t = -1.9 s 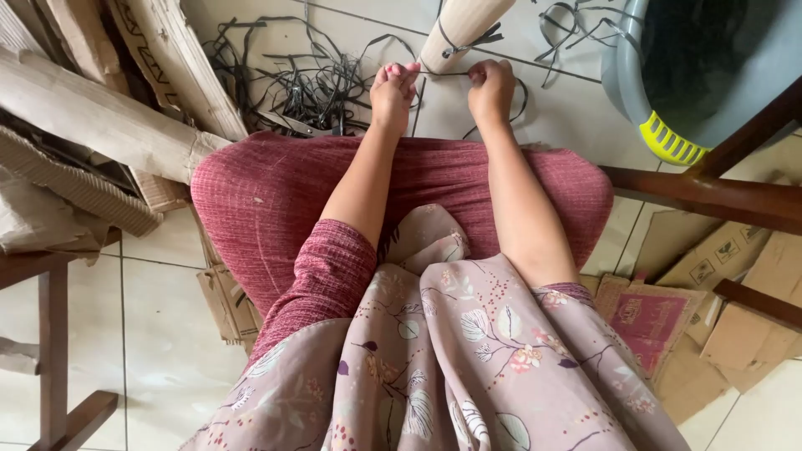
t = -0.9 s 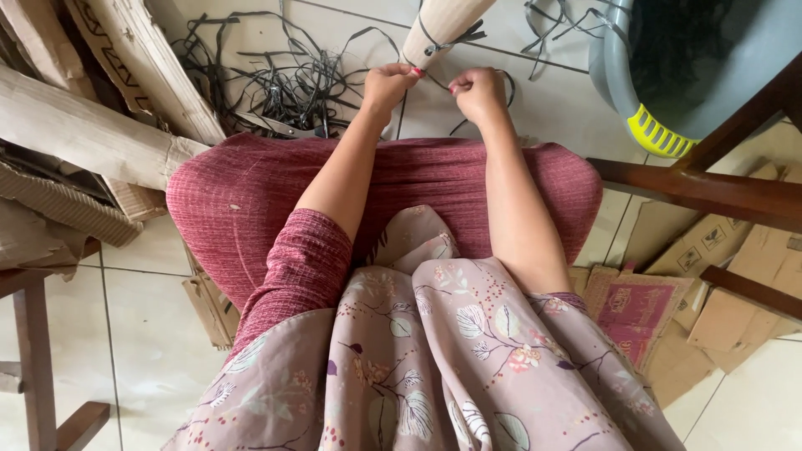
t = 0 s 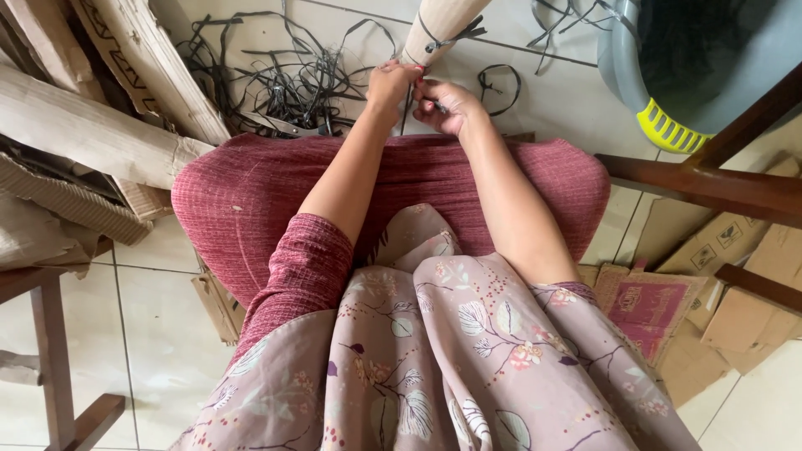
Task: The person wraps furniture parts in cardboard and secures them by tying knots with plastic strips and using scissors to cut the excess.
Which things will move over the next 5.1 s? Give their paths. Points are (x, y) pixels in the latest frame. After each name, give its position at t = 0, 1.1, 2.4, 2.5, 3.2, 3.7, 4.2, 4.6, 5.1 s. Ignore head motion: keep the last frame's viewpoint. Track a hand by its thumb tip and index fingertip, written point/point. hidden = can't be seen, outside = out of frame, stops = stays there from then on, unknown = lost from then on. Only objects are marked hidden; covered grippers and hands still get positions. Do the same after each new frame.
right hand: (414, 81)/(418, 84) (433, 79)/(430, 76) (427, 73)/(425, 72) (432, 82)/(427, 78) (424, 71)/(429, 70) (419, 73)/(430, 63) (414, 80)/(421, 95) (437, 86)/(428, 95) (442, 85)/(433, 93)

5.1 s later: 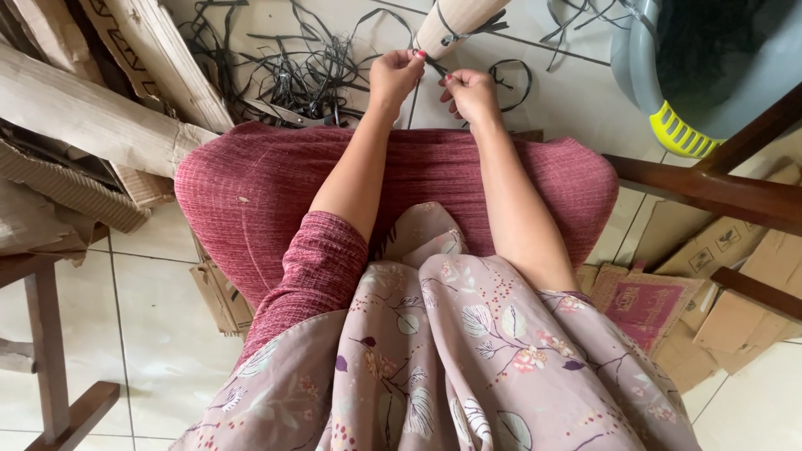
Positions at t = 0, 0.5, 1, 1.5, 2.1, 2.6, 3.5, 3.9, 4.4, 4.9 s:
wooden chair with cardboard-wrapped legs: (457, 19) (457, 19) outside outside outside outside stops
short black plastic strip: (432, 64) (433, 54) (473, 47) stops
scissors with black and red handles: (288, 115) (288, 115) (288, 115) (288, 115) (288, 115) (288, 115) (408, 115) (437, 96) (433, 90) (403, 116)
long black plastic strip: hidden hidden hidden hidden hidden hidden hidden hidden (300, 0) (358, 65)
left hand: (422, 56)/(420, 63) (412, 36)/(414, 42) (431, 51)/(425, 15) (447, 57)/(446, 8) (495, 123)/(513, 96) (414, 187)/(405, 179) (415, 170)/(395, 164) (282, 7)/outside outside/(287, 1) (325, 34)/(324, 32)
right hand: (449, 77)/(440, 85) (460, 63)/(453, 62) (433, 47)/outside (446, 7)/outside (521, 9)/outside (369, 90)/(369, 88) (462, 140)/(462, 115) (474, 121)/(476, 113) (460, 114)/(465, 103) (393, 93)/(426, 72)

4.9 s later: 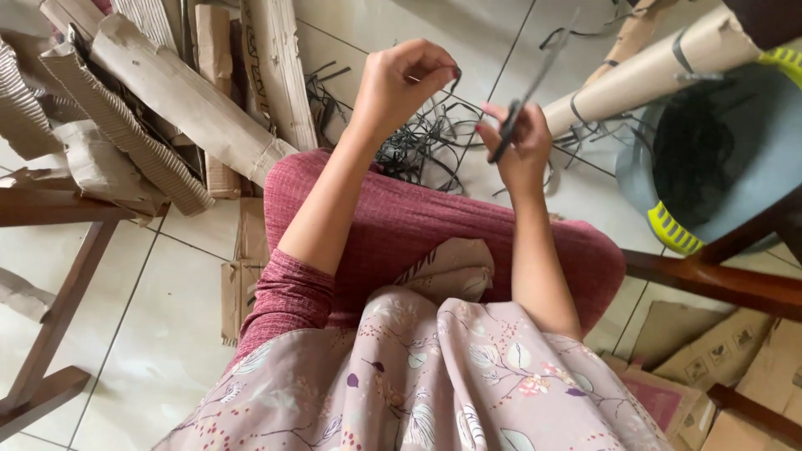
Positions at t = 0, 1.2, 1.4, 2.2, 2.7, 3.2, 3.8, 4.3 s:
scissors with black and red handles: (521, 105) (566, 139) (546, 160) (464, 175) (473, 174) (472, 175) (473, 183) (473, 182)
long black plastic strip: (461, 101) (477, 125) (437, 89) (462, 124) (464, 121) (475, 119) stops
left hand: (450, 73)/(452, 71) (410, 114)/(414, 126) (412, 103)/(418, 93) (443, 126)/(439, 123) (448, 136)/(436, 90) (453, 137)/(453, 120) (454, 151)/(438, 166) (453, 151)/(432, 166)
right hand: (478, 127)/(503, 122) (547, 142)/(563, 147) (512, 172)/(535, 175) (461, 199)/(445, 199) (468, 196)/(460, 203) (467, 197)/(462, 205) (487, 212)/(465, 227) (499, 214)/(468, 228)

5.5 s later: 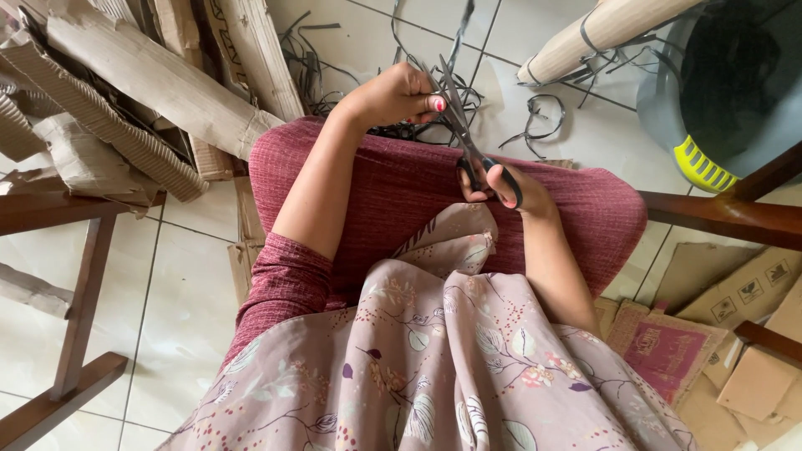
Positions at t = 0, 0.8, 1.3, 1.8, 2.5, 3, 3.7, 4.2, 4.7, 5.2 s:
scissors with black and red handles: (466, 140) (474, 137) (503, 110) (472, 129) (472, 129) (472, 129) (465, 114) (479, 93) (486, 86) (538, 82)
long black plastic strip: (454, 56) (459, 73) (449, 52) (466, 96) (573, 114) (583, 113) (598, 111) stops
left hand: (446, 105)/(425, 121) (450, 98)/(439, 111) (439, 83)/(439, 95) (451, 115)/(470, 123) (493, 220)/(515, 116) (466, 441)/outside (445, 325)/(411, 340) (446, 285)/(483, 299) (469, 130)/(480, 121) (465, 116)/(479, 112)
right hand: (499, 171)/(468, 191) (497, 170)/(480, 188) (502, 141)/(501, 161) (492, 94)/(538, 59) (596, 99)/(579, 112) unknown

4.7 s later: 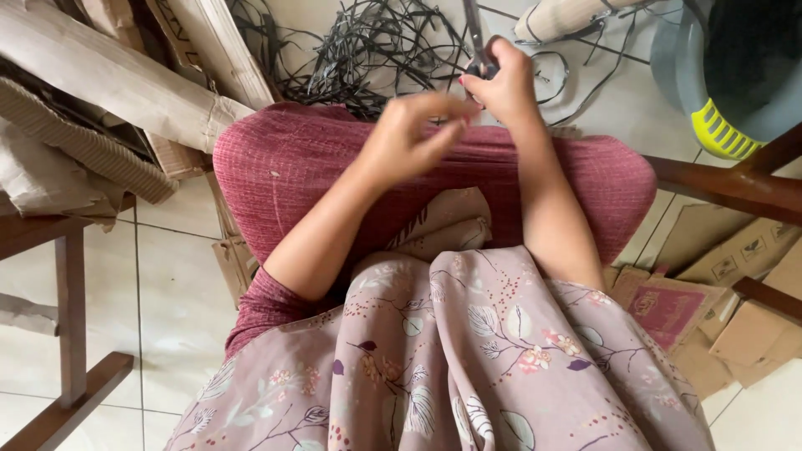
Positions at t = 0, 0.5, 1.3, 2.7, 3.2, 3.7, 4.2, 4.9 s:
scissors with black and red handles: (477, 48) (538, 48) (639, 56) (420, 75) (420, 75) hidden hidden hidden
long black plastic strip: (604, 78) (604, 78) hidden (595, 64) (699, 70) (546, 86) (494, 93) (219, 108)
long corrugated cardboard sheet: (123, 78) (123, 78) (123, 78) (123, 78) (123, 78) (123, 78) (123, 78) (154, 120)
left hand: (459, 123)/(471, 111) (454, 95)/(471, 88) (422, 9)/(440, 20) (488, 141)/(495, 118) (472, 135)/(477, 112) (441, 124)/(436, 91) (422, 145)/(416, 108) (269, 207)/(275, 198)
right hand: (460, 78)/(481, 70) (498, 66)/(522, 55) (600, 70)/(618, 66) (572, 95)/(567, 95) (691, 94)/(667, 85) (551, 93)/(555, 97) (496, 93)/(510, 120) (203, 138)/(215, 99)

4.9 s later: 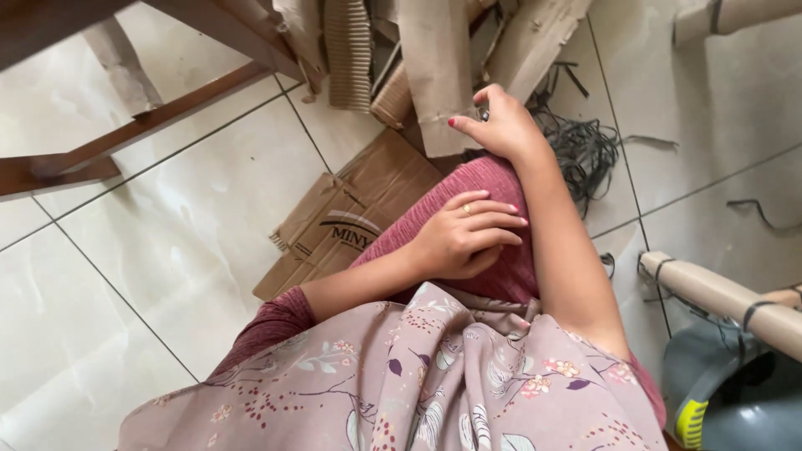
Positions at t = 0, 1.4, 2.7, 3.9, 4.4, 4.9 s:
long black plastic strip: (484, 114) (539, 239) (290, 134) (331, 145) (337, 152) (336, 127)
long corrugated cardboard sheet: (436, 69) (505, 180) (209, 39) (269, 122) (247, 100) (276, 96)
left hand: (501, 241)/(516, 242) (305, 265)/(309, 259) (201, 228)/(193, 214) (257, 164)/(201, 118) (218, 146)/(210, 136) (241, 149)/(230, 148)
right hand: (456, 119)/(481, 102) (511, 214)/(525, 216) (263, 118)/(275, 114) (323, 143)/(302, 132) (309, 91)/(303, 57) (298, 47)/(309, 33)

